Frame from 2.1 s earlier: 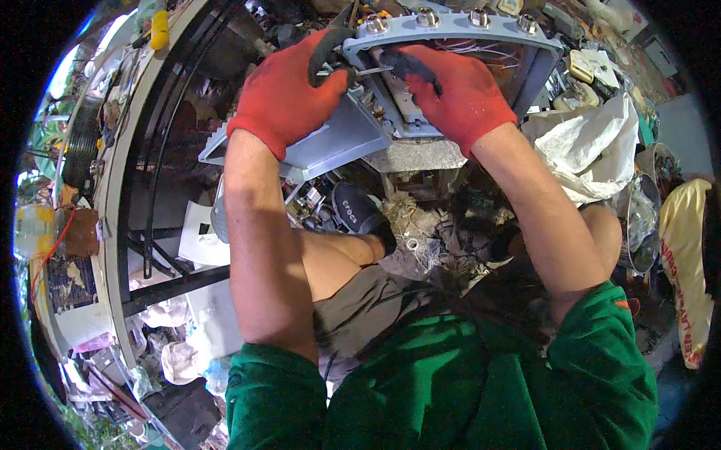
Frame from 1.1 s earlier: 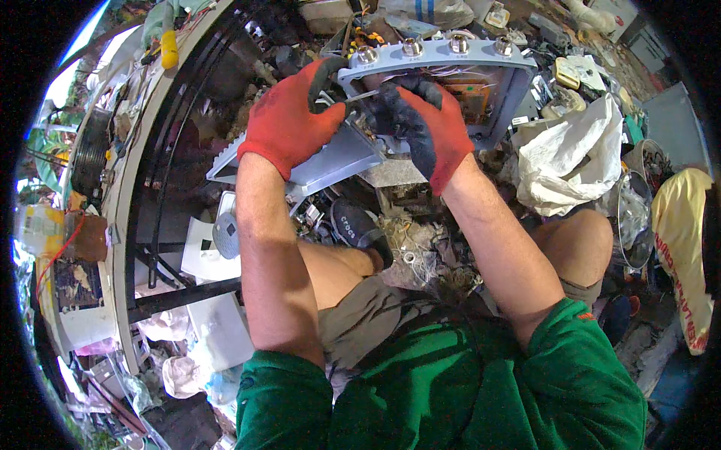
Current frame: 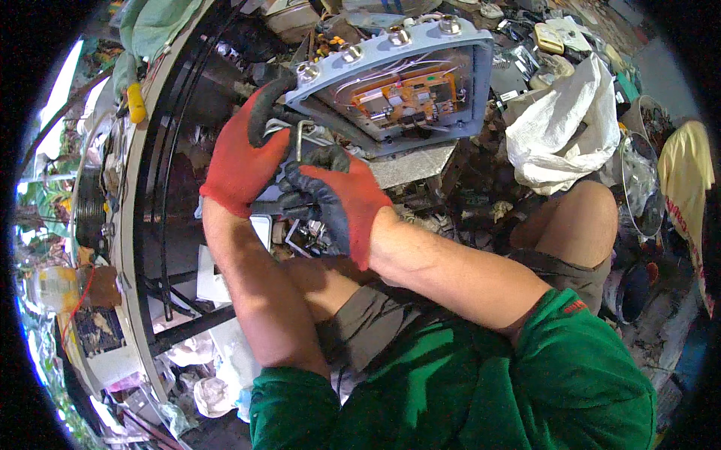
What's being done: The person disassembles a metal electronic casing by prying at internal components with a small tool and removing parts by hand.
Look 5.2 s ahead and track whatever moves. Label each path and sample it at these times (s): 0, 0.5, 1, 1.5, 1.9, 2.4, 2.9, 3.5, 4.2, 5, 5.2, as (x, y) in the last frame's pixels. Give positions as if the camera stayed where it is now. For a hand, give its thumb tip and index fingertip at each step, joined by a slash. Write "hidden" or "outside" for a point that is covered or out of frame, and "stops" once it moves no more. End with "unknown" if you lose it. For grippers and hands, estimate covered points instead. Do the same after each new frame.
gray hinged metal electronics casing: (377, 107) (376, 102) (378, 101) (375, 102) (374, 101) (376, 103) (375, 106) (360, 137) (402, 80) (401, 83) (397, 87)
small metal hex key: (300, 144) (287, 152) (289, 152) (289, 152) (289, 152) (290, 153) (302, 158) (329, 114) (328, 109) (326, 113) (316, 115)
left hand: (284, 131)/(282, 84) (284, 130)/(282, 85) (285, 125)/(282, 84) (290, 119)/(283, 81) (285, 120)/(283, 83) (289, 122)/(282, 85) (291, 123)/(285, 86) (298, 121)/(280, 85) (295, 119)/(282, 86) (301, 122)/(287, 87) (299, 130)/(285, 90)
right hand: (300, 169)/(295, 156) (287, 165)/(286, 149) (283, 159)/(280, 142) (284, 153)/(277, 142) (292, 150)/(276, 148) (284, 165)/(282, 151) (296, 184)/(320, 164) (349, 118)/(353, 106) (350, 104)/(347, 99) (351, 100)/(339, 97) (349, 101)/(336, 99)

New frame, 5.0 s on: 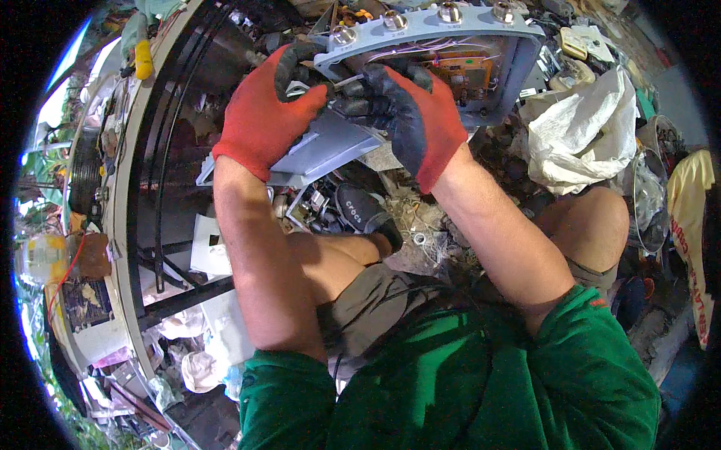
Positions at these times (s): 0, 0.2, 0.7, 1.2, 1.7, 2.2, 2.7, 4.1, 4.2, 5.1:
gray hinged metal electronics casing: (434, 58) (429, 63) (378, 82) (377, 96) (388, 100) (358, 181) (393, 179) (443, 91) (458, 91) (456, 104)
small metal hex key: (350, 80) (340, 81) (366, 117) hidden hidden hidden hidden hidden hidden hidden
left hand: (323, 86)/(311, 49) (319, 94)/(308, 52) (314, 94)/(309, 48) (321, 102)/(311, 48) (296, 107)/(287, 76) (324, 124)/(292, 77) (385, 111)/(383, 51) (437, 45)/(453, 9) (453, 81)/(469, 10) (475, 136)/(478, 45)
right hand: (380, 69)/(366, 65) (378, 69)/(362, 66) (404, 98)/(370, 95) (496, 120)/(480, 101) (518, 100)/(523, 37) (411, 266)/(437, 209) (462, 182)/(473, 113) (456, 154)/(491, 118) (458, 154)/(493, 121) (472, 158)/(477, 135)

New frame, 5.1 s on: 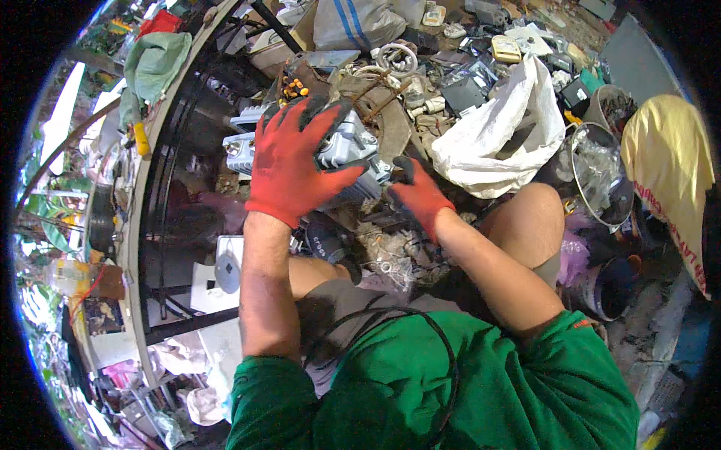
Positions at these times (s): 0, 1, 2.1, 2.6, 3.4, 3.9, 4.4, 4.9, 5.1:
gray hinged metal electronics casing: (327, 152) (329, 134) (335, 136) (329, 140) (326, 142) (325, 142) (323, 145) (316, 144) (317, 147)
small metal hex key: hidden (404, 128) (407, 129) (395, 132) (388, 129) (384, 127) (384, 125) (389, 113) (380, 125)
left hand: (352, 169)/(332, 105) (362, 164)/(332, 93) (372, 166)/(344, 96) (361, 161)/(343, 100) (354, 168)/(339, 105) (353, 167)/(338, 103) (355, 171)/(342, 106) (346, 160)/(323, 95) (347, 160)/(327, 94)
right hand: (387, 185)/(395, 165) (423, 118)/(421, 116) (422, 128)/(423, 123) (415, 132)/(407, 130) (381, 116)/(369, 105) (382, 108)/(378, 102) (391, 103)/(382, 97) (410, 122)/(391, 100) (403, 126)/(383, 108)

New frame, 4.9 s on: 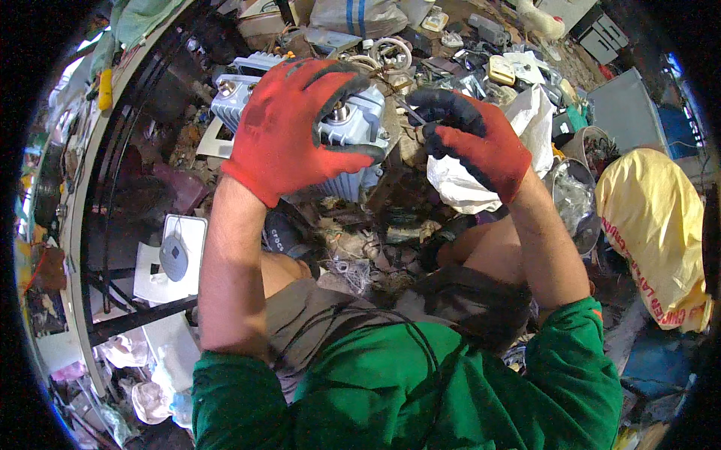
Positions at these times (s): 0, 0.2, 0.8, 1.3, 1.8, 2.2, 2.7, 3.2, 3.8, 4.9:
gray hinged metal electronics casing: (324, 129) (324, 134) (321, 132) (324, 130) (311, 144) (304, 161) (304, 159) (293, 160) (340, 150) (332, 142)
small metal hex key: (413, 115) (400, 125) (396, 122) (396, 111) (387, 118) (372, 108) (362, 88) hidden hidden (363, 70)
left hand: (352, 156)/(351, 75) (354, 156)/(357, 75) (352, 155)/(351, 75) (355, 159)/(354, 76) (345, 136)/(338, 64) (328, 113)/(323, 57) (325, 113)/(316, 53) (309, 92)/(303, 49) (357, 92)/(355, 45) (340, 87)/(328, 52)
right hand: (436, 131)/(417, 101) (427, 132)/(408, 107) (421, 120)/(403, 102) (407, 117)/(397, 77) (405, 109)/(385, 84) (394, 90)/(372, 55) (371, 83)/(352, 41) (360, 69)/(355, 54) (401, 76)/(384, 61) (384, 74)/(359, 68)

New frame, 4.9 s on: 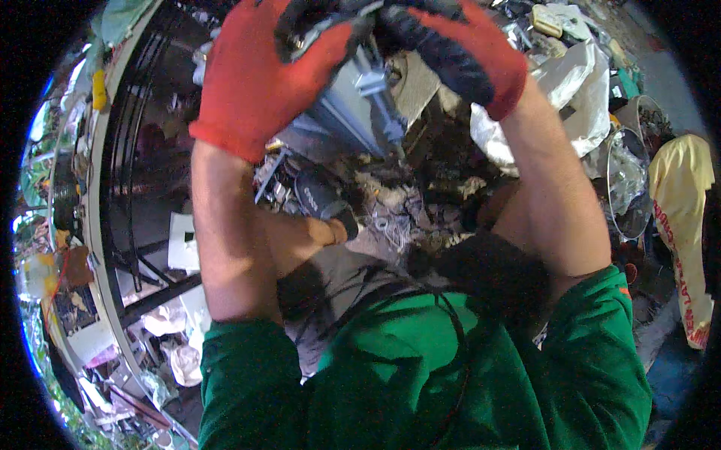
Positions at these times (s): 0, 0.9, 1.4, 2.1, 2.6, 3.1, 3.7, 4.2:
gray hinged metal electronics casing: (338, 101) (325, 99) (335, 99) (335, 99) (318, 104) (326, 84) (328, 93) (330, 98)
small metal hex key: (370, 9) (350, 23) (347, 22) (350, 23) (347, 30) (341, 30) (344, 43) (336, 45)
left hand: (338, 32)/outside (328, 53)/(316, 3) (324, 47)/outside (336, 47)/(316, 4) (339, 60)/(310, 8) (330, 56)/(311, 12) (324, 48)/(297, 10) (329, 60)/(313, 19)
right hand: (397, 10)/(366, 7) (374, 34)/(364, 11) (368, 66)/(370, 16) (382, 51)/(363, 20) (377, 61)/(359, 26) (377, 74)/(353, 13) (368, 77)/(363, 38) (362, 72)/(362, 42)

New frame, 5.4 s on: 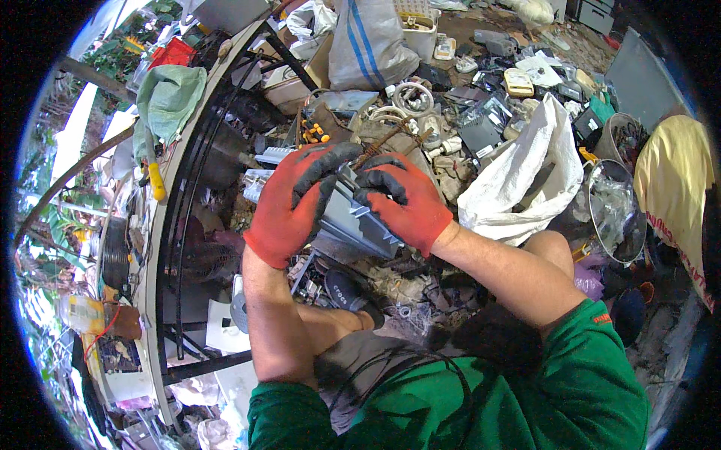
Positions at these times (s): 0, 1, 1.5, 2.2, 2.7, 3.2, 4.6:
small metal hex key: (346, 180) (348, 178) (353, 177) (348, 164) (357, 166) (356, 170) (359, 173)
left hand: (323, 181)/(329, 153) (324, 184)/(334, 148) (336, 179)/(332, 151) (339, 183)/(333, 158) (347, 179)/(342, 142) (348, 185)/(346, 149) (350, 184)/(345, 150)
right hand: (370, 200)/(366, 178) (368, 204)/(368, 178) (369, 200)/(367, 175) (364, 151)/(350, 153) (367, 143)/(350, 142) (372, 150)/(356, 148) (373, 200)/(374, 172)

